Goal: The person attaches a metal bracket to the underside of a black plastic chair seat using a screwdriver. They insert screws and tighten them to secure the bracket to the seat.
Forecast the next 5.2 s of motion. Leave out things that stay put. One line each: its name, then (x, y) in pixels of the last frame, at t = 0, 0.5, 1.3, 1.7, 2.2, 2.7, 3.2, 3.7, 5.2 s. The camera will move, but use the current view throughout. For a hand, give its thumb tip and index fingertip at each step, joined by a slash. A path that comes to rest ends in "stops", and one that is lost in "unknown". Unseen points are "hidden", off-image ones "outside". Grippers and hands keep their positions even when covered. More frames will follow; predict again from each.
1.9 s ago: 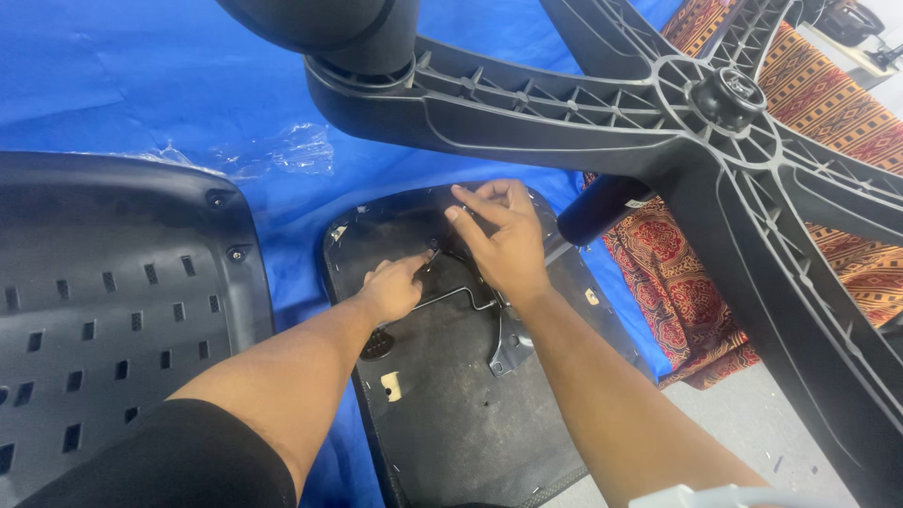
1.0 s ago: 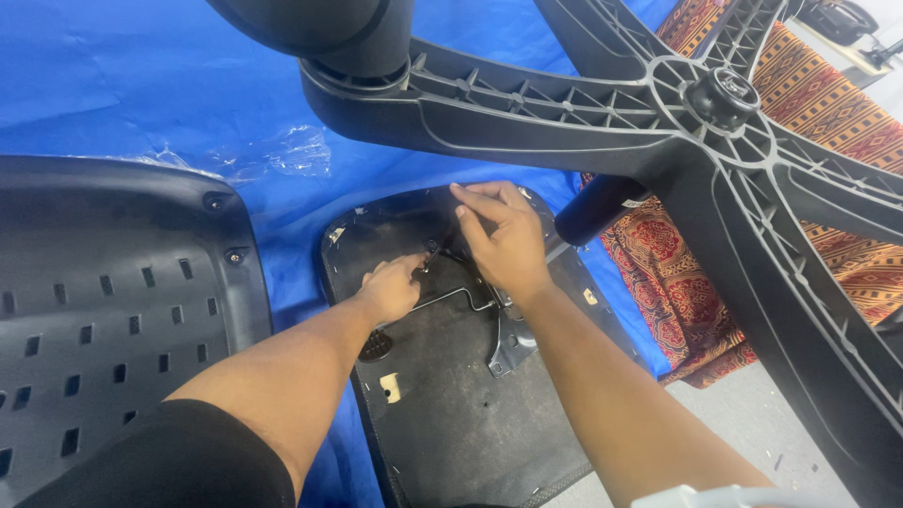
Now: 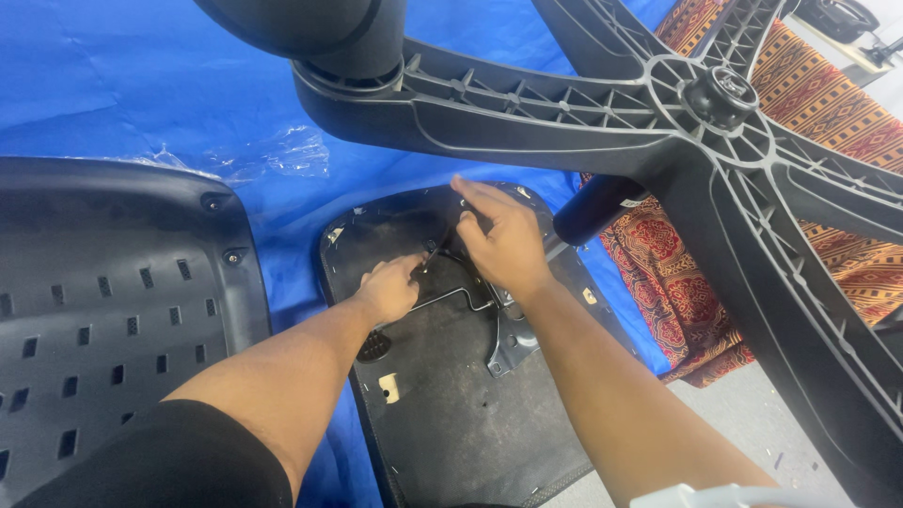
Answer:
dark-handled screwdriver: (453, 226) (446, 225) (445, 225) (444, 226) (448, 225) (450, 224) (449, 224) (441, 212) (443, 214)
left hand: (411, 283)/(425, 255) (416, 266)/(432, 255) (427, 268)/(427, 259) (427, 268)/(422, 259) (431, 270)/(419, 256) (430, 267)/(422, 257) (433, 259)/(432, 238) (450, 227)/(445, 179) (460, 229)/(449, 198)

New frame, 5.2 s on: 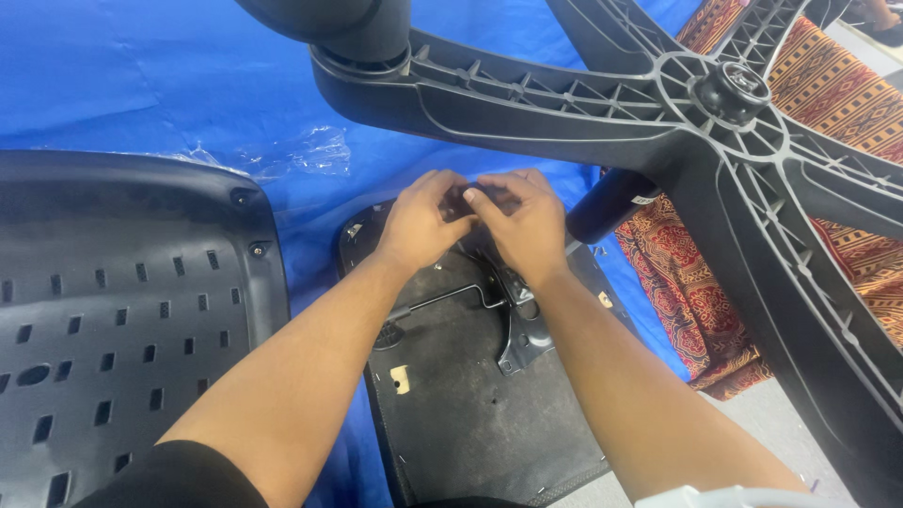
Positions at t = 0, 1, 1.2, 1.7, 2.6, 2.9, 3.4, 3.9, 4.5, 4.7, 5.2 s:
left hand: (473, 220)/(464, 190) (480, 214)/(464, 189) (480, 212)/(459, 189) (472, 213)/(471, 172) (477, 215)/(476, 172) (478, 213)/(469, 187) (476, 214)/(467, 188) (483, 214)/(471, 190) (482, 211)/(469, 157) (479, 209)/(476, 168) (477, 215)/(459, 157)

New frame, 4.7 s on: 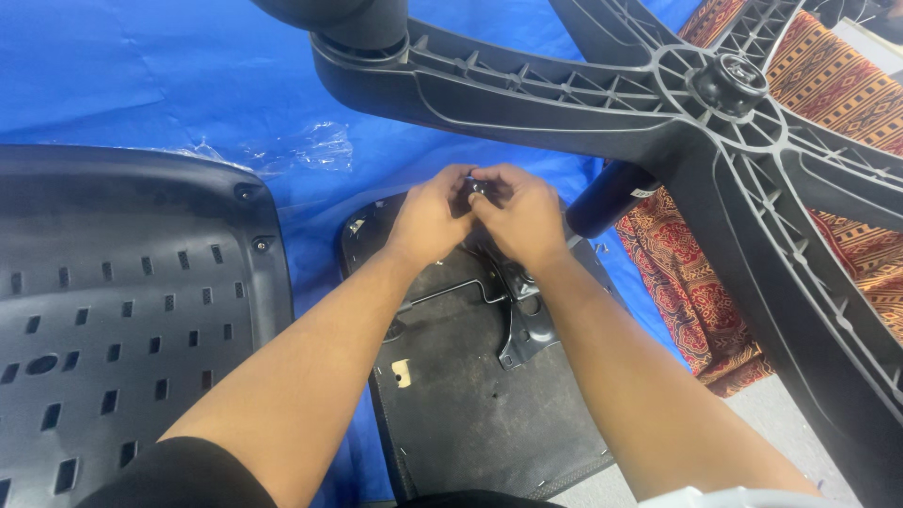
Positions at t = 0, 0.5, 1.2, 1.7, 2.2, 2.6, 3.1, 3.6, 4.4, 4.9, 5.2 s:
left hand: (479, 210)/(475, 169) (477, 215)/(458, 159) (478, 211)/(462, 167) (471, 209)/(468, 164) (483, 207)/(472, 184) (474, 206)/(466, 169) (475, 212)/(454, 130) (475, 206)/(464, 160) (477, 203)/(470, 171) stops

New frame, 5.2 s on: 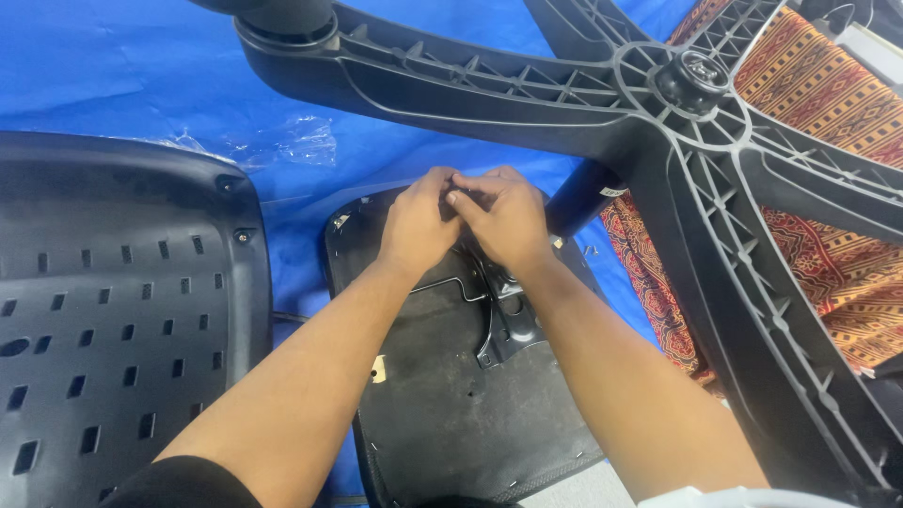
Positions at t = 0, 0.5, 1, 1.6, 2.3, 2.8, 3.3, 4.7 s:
left hand: (462, 205)/(454, 175) (465, 210)/(449, 154) (466, 217)/(449, 164) (463, 208)/(445, 159) (466, 213)/(447, 191) (467, 214)/(454, 166) stops

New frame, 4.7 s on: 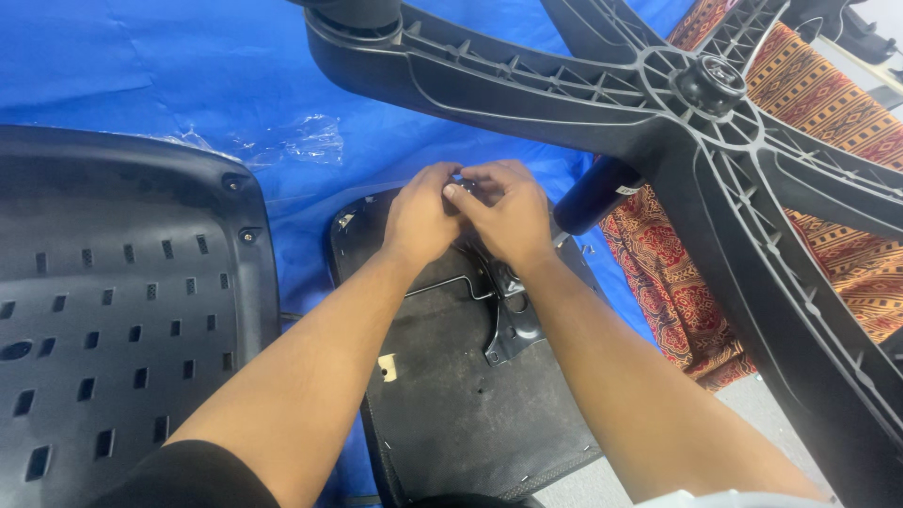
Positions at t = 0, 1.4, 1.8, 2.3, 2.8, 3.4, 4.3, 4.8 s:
left hand: (468, 207)/(458, 165) (427, 258)/(431, 253) (427, 261)/(424, 256) (429, 262)/(423, 251) (449, 268)/(428, 239) (447, 269)/(422, 235) stops

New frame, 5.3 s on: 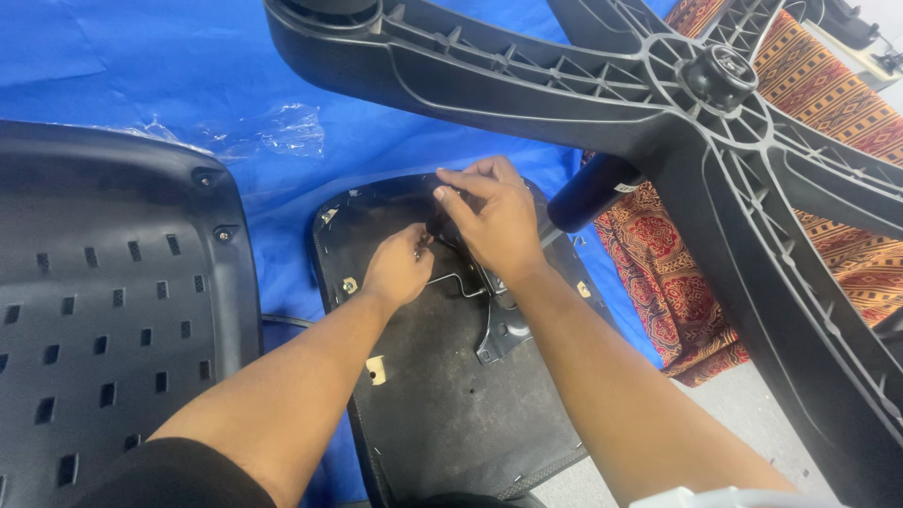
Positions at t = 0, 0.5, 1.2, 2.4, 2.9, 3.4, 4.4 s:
left hand: (426, 250)/(425, 230) (440, 232)/(429, 188) (460, 229)/(448, 197) (465, 198)/(450, 154) (470, 182)/(462, 138) (467, 184)/(457, 127) (478, 183)/(458, 141)
right hand: (446, 198)/(442, 176) (453, 195)/(440, 168) (441, 193)/(453, 171) (443, 212)/(453, 175) (448, 199)/(463, 168) (458, 192)/(463, 174) (453, 189)/(474, 159)

